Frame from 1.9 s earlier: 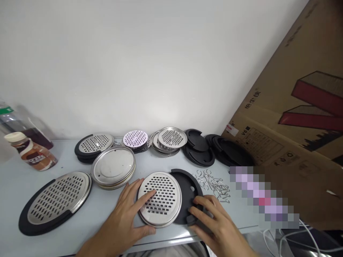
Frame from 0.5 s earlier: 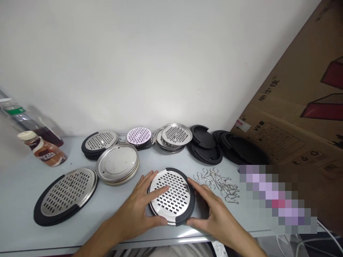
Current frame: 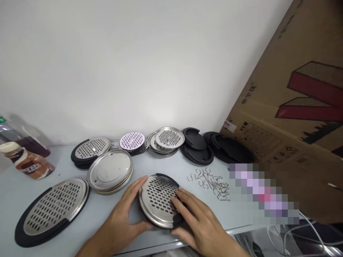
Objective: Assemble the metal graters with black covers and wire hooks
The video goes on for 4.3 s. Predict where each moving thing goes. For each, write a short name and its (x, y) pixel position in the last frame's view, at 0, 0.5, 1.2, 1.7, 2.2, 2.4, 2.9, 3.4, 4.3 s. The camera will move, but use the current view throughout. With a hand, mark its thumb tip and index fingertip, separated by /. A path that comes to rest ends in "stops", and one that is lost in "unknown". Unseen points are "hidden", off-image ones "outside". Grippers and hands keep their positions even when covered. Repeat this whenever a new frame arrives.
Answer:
black round cover: (167, 200) (163, 193) (163, 199) stops
small wire hook: hidden hidden hidden hidden (199, 179) (197, 179) (192, 179) (178, 169) (169, 168)
left hand: (151, 220)/(146, 178) (146, 196)/(142, 173) (145, 195)/(146, 180) (146, 196)/(149, 185) (146, 196)/(150, 185) (146, 195)/(150, 186) (145, 195)/(150, 186) (149, 189)/(153, 178) (159, 174)/(154, 176)
right hand: (176, 231)/(173, 198) (184, 195)/(179, 193) (181, 193)/(180, 197) (208, 182)/(199, 172) (207, 183)/(200, 181) (205, 184)/(200, 184) (203, 187)/(197, 186) (183, 176)/(178, 171) (168, 169)/(169, 167)

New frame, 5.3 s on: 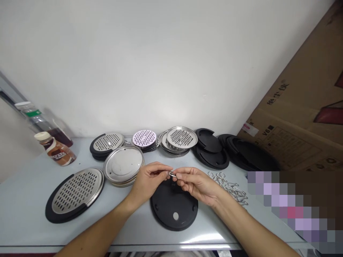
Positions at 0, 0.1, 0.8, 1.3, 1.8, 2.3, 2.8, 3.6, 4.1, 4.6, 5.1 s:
black round cover: (174, 203) (174, 203) (172, 204) (173, 204) (173, 204) (173, 201) (174, 203) (173, 220) stops
small wire hook: (173, 174) (172, 174) (171, 175) (171, 175) (171, 175) (172, 170) (174, 176) (170, 190) (171, 183) stops
left hand: (170, 172)/(173, 170) (171, 173)/(174, 171) (172, 174)/(172, 172) (171, 175)/(173, 176) (169, 175)/(171, 176) (166, 167)/(169, 165) (171, 176)/(177, 176) (165, 190)/(172, 191) (166, 184)/(171, 186) (167, 195)/(174, 182) (164, 194)/(173, 185)
right hand: (177, 176)/(174, 173) (177, 176)/(173, 175) (177, 182)/(169, 176) (178, 181)/(171, 177) (179, 181)/(172, 180) (180, 176)/(176, 173) (175, 179)/(172, 171) (179, 194)/(171, 193) (179, 186)/(172, 186) (179, 187)/(168, 184) (178, 188)/(167, 185)

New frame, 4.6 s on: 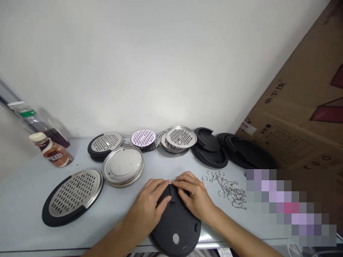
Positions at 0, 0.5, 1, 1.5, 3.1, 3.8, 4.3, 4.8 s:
round perforated metal grater: hidden hidden hidden hidden (76, 183) (73, 185) (69, 187) (69, 187)
black round cover: (175, 220) (175, 221) (174, 221) (178, 215) (71, 192) (67, 193) (63, 194) (63, 194)
small wire hook: (170, 182) (170, 183) (174, 183) (181, 180) hidden hidden hidden hidden
left hand: (168, 195)/(174, 182) (165, 194)/(174, 185) (166, 193)/(176, 184) (177, 253)/(184, 215) (52, 195)/(43, 183) unknown
right hand: (180, 186)/(169, 184) (179, 188)/(168, 185) (182, 187)/(173, 187) (188, 180)/(182, 178) (181, 201)/(176, 198) (193, 207)/(188, 191) stops

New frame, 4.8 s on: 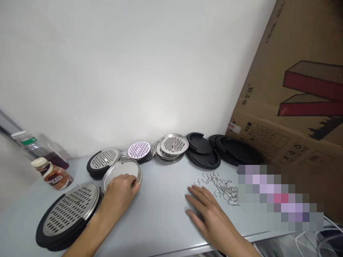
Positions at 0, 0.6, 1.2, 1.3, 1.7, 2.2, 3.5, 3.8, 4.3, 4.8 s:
silver metal base plate: (122, 176) (158, 187) (173, 201) (174, 202) (174, 203) (173, 203) (175, 206) (173, 205) stops
lilac perforated disc: (139, 150) (139, 150) (139, 150) (139, 150) (139, 150) (141, 148) (172, 203) (170, 202) (172, 202) (171, 204)
left hand: (134, 181)/(135, 185) (164, 211)/(168, 219) (180, 226)/(182, 205) (172, 225)/(170, 198) (163, 220)/(160, 199) (149, 155)/(137, 139) (173, 231)/(177, 190) (163, 203)/(171, 185) (162, 204)/(170, 193) (163, 213)/(167, 203)
right hand: (191, 211)/(185, 197) (193, 210)/(187, 189) (201, 210)/(187, 192) (201, 210)/(188, 192) (201, 210)/(188, 192) (192, 233)/(188, 189) (189, 231)/(186, 189) (189, 230)/(184, 193) (189, 230)/(184, 196) (188, 231)/(185, 198)

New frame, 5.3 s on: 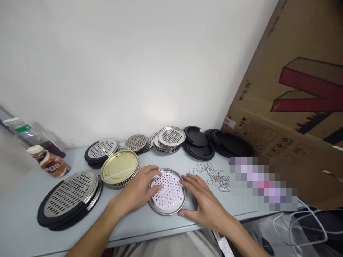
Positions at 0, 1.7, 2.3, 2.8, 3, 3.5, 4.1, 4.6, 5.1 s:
round perforated metal grater: (171, 136) (171, 136) (171, 136) (170, 137) (170, 136) (171, 169) (167, 188) stops
right hand: (182, 214)/(180, 181) (176, 220)/(172, 181) (182, 199)/(179, 178) (183, 145)/(178, 144) (183, 145)/(179, 148) (194, 176)/(192, 176) (183, 186)/(182, 178) (180, 191)/(179, 179) (178, 213)/(175, 184)

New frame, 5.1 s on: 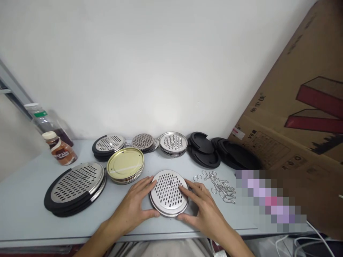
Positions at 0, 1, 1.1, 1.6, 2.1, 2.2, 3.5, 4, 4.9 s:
round perforated metal grater: (169, 191) (169, 190) (169, 191) (169, 191) (168, 192) (169, 191) (163, 187) (163, 185) (168, 190)
black round cover: (202, 143) (202, 143) (202, 143) (202, 142) (201, 136) (204, 129) (202, 198) (202, 197) (179, 195)
left hand: (155, 212)/(157, 180) (156, 206)/(160, 182) (156, 206)/(160, 182) (155, 208)/(160, 183) (155, 208)/(159, 184) (155, 209)/(159, 184) (154, 204)/(156, 179) (156, 206)/(157, 178) (160, 210)/(163, 181)
right hand: (181, 217)/(180, 187) (182, 211)/(181, 186) (189, 194)/(185, 179) (200, 134)/(194, 132) (207, 128)/(202, 123) (212, 125)/(207, 118) (218, 187)/(216, 178) (215, 193)/(217, 180) (189, 219)/(188, 177)

